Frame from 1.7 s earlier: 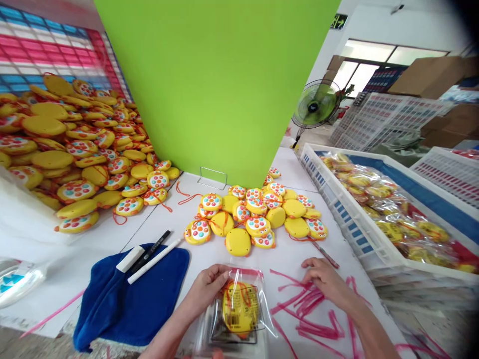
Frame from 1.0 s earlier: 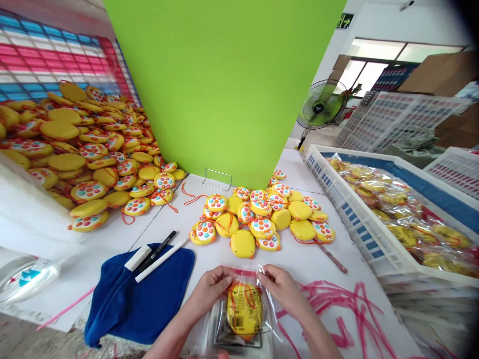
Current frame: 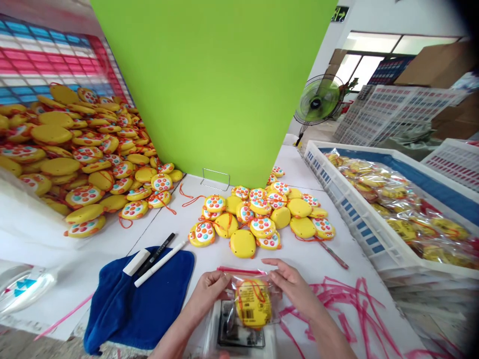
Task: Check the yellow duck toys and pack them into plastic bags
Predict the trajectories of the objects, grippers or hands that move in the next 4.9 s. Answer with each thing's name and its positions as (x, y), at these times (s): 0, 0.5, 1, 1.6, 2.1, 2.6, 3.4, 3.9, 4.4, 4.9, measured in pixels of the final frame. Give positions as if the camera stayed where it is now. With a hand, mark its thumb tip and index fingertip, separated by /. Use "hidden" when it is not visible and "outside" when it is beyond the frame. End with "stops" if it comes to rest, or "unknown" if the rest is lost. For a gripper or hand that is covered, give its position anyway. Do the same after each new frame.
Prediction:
yellow duck toy: (253, 303) (400, 227) (400, 227) hidden hidden hidden hidden hidden hidden hidden
yellow duck toy: (243, 243) (243, 243) (241, 248) (261, 264) (246, 282) (243, 288) (244, 314) (246, 315) (246, 310) (243, 306)
clear plastic bag: (253, 302) (400, 227) (400, 227) hidden hidden hidden hidden hidden hidden hidden
pink adhesive backing strip: hidden hidden hidden hidden hidden hidden hidden (251, 271) (295, 269) (287, 265)
left hand: (234, 275)/(234, 287) (241, 291)/(243, 285) (246, 293)/(247, 296) (244, 290)/(249, 287) (241, 289)/(247, 289) (244, 285)/(248, 288) (239, 278)/(236, 278) (239, 279)/(245, 276) (235, 275)/(233, 280) (229, 272)/(226, 279)
right hand: (270, 271)/(263, 263) (270, 246)/(267, 235) (240, 256)/(233, 239) (266, 270)/(263, 240) (246, 265)/(237, 259) (257, 271)/(251, 254) (251, 273)/(244, 260) (263, 257)/(257, 247) (332, 269)/(323, 257) (282, 268)/(281, 259)

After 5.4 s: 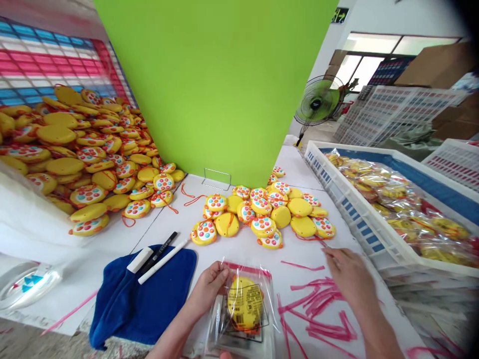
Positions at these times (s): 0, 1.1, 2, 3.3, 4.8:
yellow duck toy: (263, 225) (263, 225) (260, 226) (248, 279) (243, 304)
left hand: (230, 269)/(228, 275) (228, 270)/(227, 288) (243, 286)/(243, 281) (245, 284)/(248, 284) (227, 266)/(220, 250)
right hand: (324, 253)/(317, 250) (265, 259)/(261, 271) (259, 235)/(253, 220) (254, 260)/(250, 263) (265, 257)/(261, 251)

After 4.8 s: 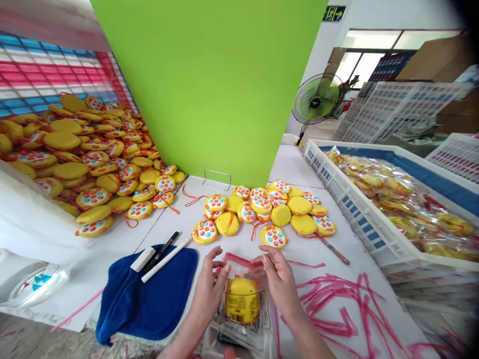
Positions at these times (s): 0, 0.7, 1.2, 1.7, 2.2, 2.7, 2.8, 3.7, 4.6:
yellow duck toy: (242, 300) (247, 300) (249, 300) (247, 297) (249, 294) (250, 292) (251, 293) hidden hidden
yellow duck toy: (273, 236) (273, 236) (273, 236) (273, 236) (273, 236) (273, 236) (273, 236) (271, 236) (258, 258)
clear plastic bag: (242, 306) (246, 309) (250, 301) (248, 298) (250, 296) (250, 293) (251, 294) hidden hidden
pink adhesive backing strip: hidden (240, 262) (308, 263) (313, 270) (313, 270) (313, 270) (313, 270) hidden hidden
left hand: (226, 264)/(220, 249) (243, 268)/(250, 270) (233, 264)/(235, 266) (234, 269)/(234, 272) (232, 269)/(238, 266) (228, 271)/(228, 279) (229, 269)/(229, 280) (244, 286)/(247, 275) (249, 282)/(251, 282)
right hand: (263, 254)/(260, 249) (245, 261)/(233, 249) (316, 260)/(311, 259) (268, 261)/(266, 265) (269, 267)/(263, 262) (277, 257)/(265, 255) (269, 260)/(260, 253) (266, 246)/(269, 229) (266, 262)/(259, 243)

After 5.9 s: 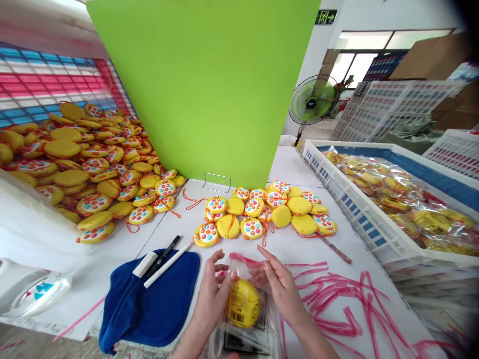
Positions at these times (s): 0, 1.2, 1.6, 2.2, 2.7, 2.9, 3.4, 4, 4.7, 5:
yellow duck toy: (243, 303) (252, 307) (253, 308) (252, 309) (252, 308) (251, 309) (252, 306) (255, 298) (393, 200) hidden
clear plastic bag: (244, 309) (253, 307) (254, 309) (253, 308) (254, 308) (253, 309) (253, 306) (255, 299) (393, 200) hidden
pink adhesive backing strip: hidden (290, 257) (313, 241) (308, 265) hidden hidden hidden hidden hidden hidden
left hand: (231, 270)/(223, 253) (240, 271)/(243, 272) (240, 274)/(241, 274) (240, 275)/(241, 277) (240, 276)/(241, 279) (239, 276)/(241, 277) (237, 275)/(240, 278) (232, 277)/(233, 288) (245, 292)/(251, 276) (244, 294)/(250, 278)
right hand: (264, 263)/(256, 247) (308, 246)/(314, 244) (330, 246)/(338, 239) (334, 255)/(332, 241) (300, 260)/(296, 241) (300, 253)/(295, 242) (263, 272)/(260, 271) (277, 256)/(271, 261) (350, 235)/(352, 226) (254, 241)/(253, 223)

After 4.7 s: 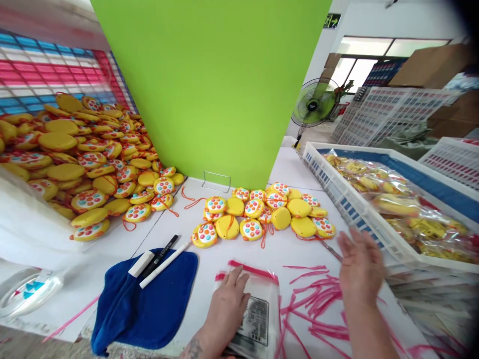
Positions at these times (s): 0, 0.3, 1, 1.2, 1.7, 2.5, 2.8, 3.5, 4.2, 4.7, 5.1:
yellow duck toy: (251, 229) (250, 229) (272, 246) (274, 263) (257, 275) (252, 316) (246, 313) (251, 313) (254, 317) (252, 309) (251, 309)
pink adhesive backing strip: hidden hidden hidden hidden hidden hidden hidden hidden (255, 287) (302, 267) (298, 267)
left hand: (243, 294)/(250, 278) (242, 296)/(248, 280) (246, 290)/(249, 293) (245, 287)/(244, 263) (246, 289)/(249, 290) (245, 284)/(248, 292) (233, 275)/(234, 267) (239, 274)/(235, 281) (245, 280)/(253, 278) (235, 270)/(238, 272) (239, 276)/(238, 277)
right hand: (351, 239)/(353, 230) (253, 242)/(252, 224) (274, 254)/(273, 236) (284, 269)/(275, 250) (257, 259)/(250, 253) (263, 269)/(257, 255) (266, 270)/(262, 253) (308, 262)/(306, 258) (261, 262)/(253, 260) (319, 262)/(317, 258) (292, 258)/(288, 256)

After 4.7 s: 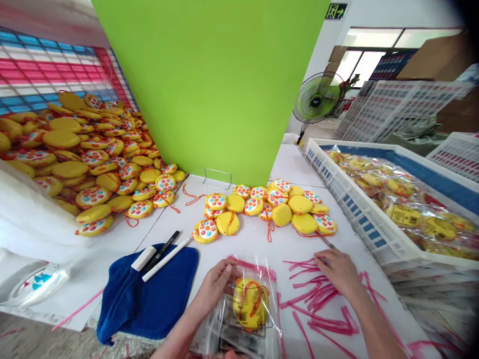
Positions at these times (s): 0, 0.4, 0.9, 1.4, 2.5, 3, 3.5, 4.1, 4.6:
yellow duck toy: (281, 214) (281, 214) (281, 214) (281, 214) (276, 219) (272, 251) (274, 267) (248, 281) (250, 280)
left hand: (234, 265)/(238, 267) (238, 271)/(237, 272) (233, 271)/(238, 268) (229, 266)/(228, 282) (241, 287)/(246, 278) (245, 285)/(248, 280) (250, 284)/(250, 263) (246, 279)/(247, 279) (248, 276)/(246, 277)
right hand: (318, 258)/(317, 254) (291, 254)/(287, 252) (272, 270)/(269, 269) (268, 265)/(268, 276) (270, 225)/(269, 215) (273, 255)/(276, 234) (281, 265)/(277, 246) (249, 264)/(240, 255) (270, 266)/(265, 259)

